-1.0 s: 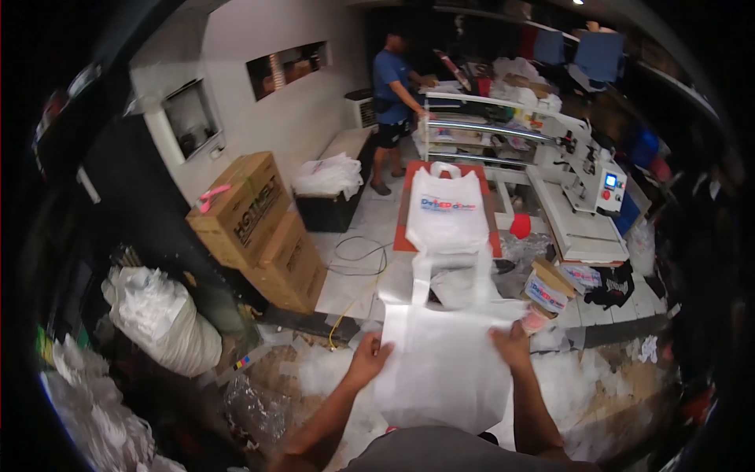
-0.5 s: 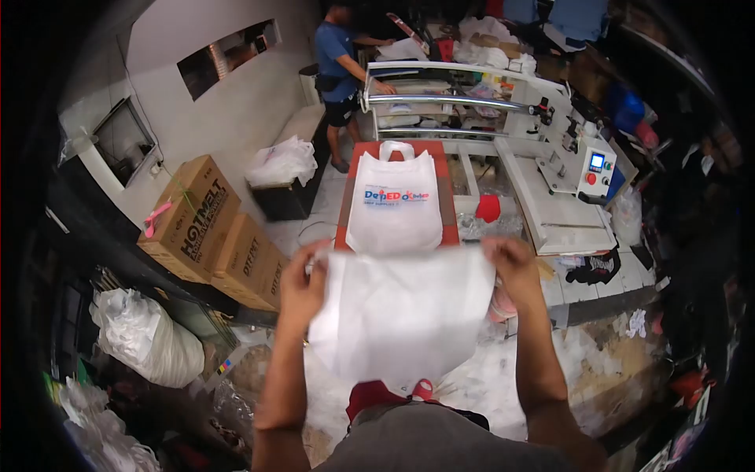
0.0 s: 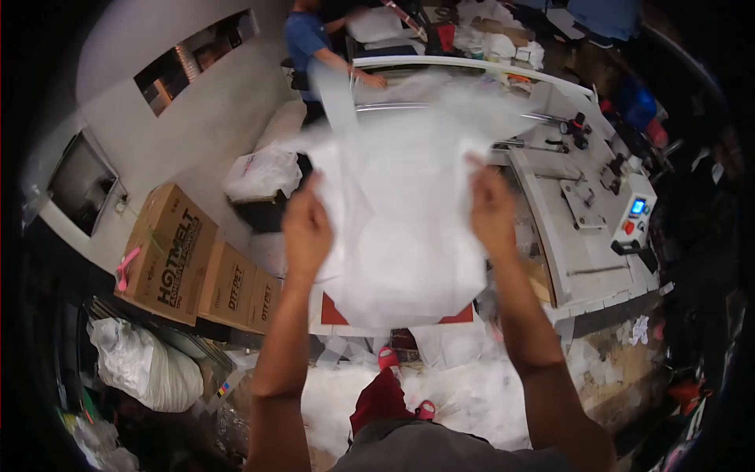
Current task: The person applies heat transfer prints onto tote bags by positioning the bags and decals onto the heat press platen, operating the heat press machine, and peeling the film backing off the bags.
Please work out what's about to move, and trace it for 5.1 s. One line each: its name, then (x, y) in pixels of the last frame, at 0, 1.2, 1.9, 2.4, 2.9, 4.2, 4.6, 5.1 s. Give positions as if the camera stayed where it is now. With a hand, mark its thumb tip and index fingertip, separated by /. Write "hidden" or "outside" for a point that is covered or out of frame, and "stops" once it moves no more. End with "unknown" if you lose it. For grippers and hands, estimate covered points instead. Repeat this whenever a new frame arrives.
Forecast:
plain white tote bag: (401, 224) (393, 253) stops
left hand: (317, 208)/(318, 182) (381, 223)/(388, 210) (367, 269)/(358, 241) (320, 406)/(318, 401) (337, 324)/(340, 315) (370, 280)/(364, 251) (286, 330)/(283, 327) (384, 424)/(375, 427)
right hand: (473, 186)/(470, 168) (394, 228)/(394, 211) (415, 261)/(426, 233) (495, 451)/(504, 452) (503, 419)/(505, 419) (405, 286)/(417, 262) (526, 352)/(525, 350) (536, 315)/(539, 313)

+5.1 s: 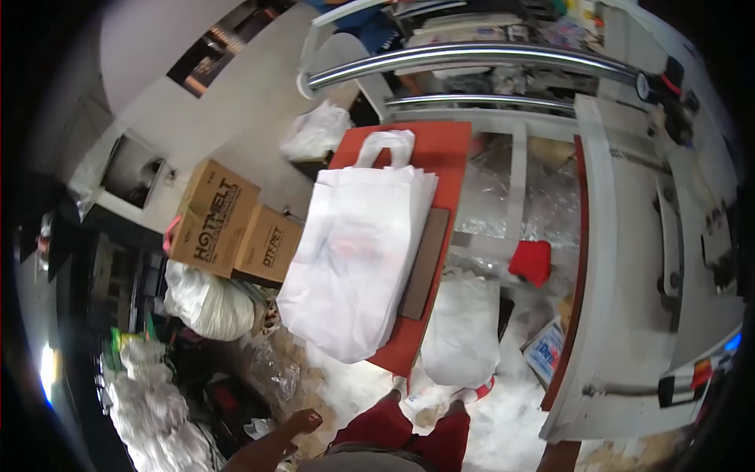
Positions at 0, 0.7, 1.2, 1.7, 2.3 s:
DepEd logo transfer film: (547, 353) (547, 353) (547, 353) (547, 353) (410, 381)
left hand: (322, 419)/(319, 417) (350, 423)/(342, 426) (345, 417)/(339, 419) (360, 401)/(361, 396) (294, 357)/(299, 348)
right hand: (568, 365)/(573, 363) (580, 367)/(583, 366) (583, 374)/(585, 373) (558, 408)/(559, 405) (383, 403)/(383, 396)

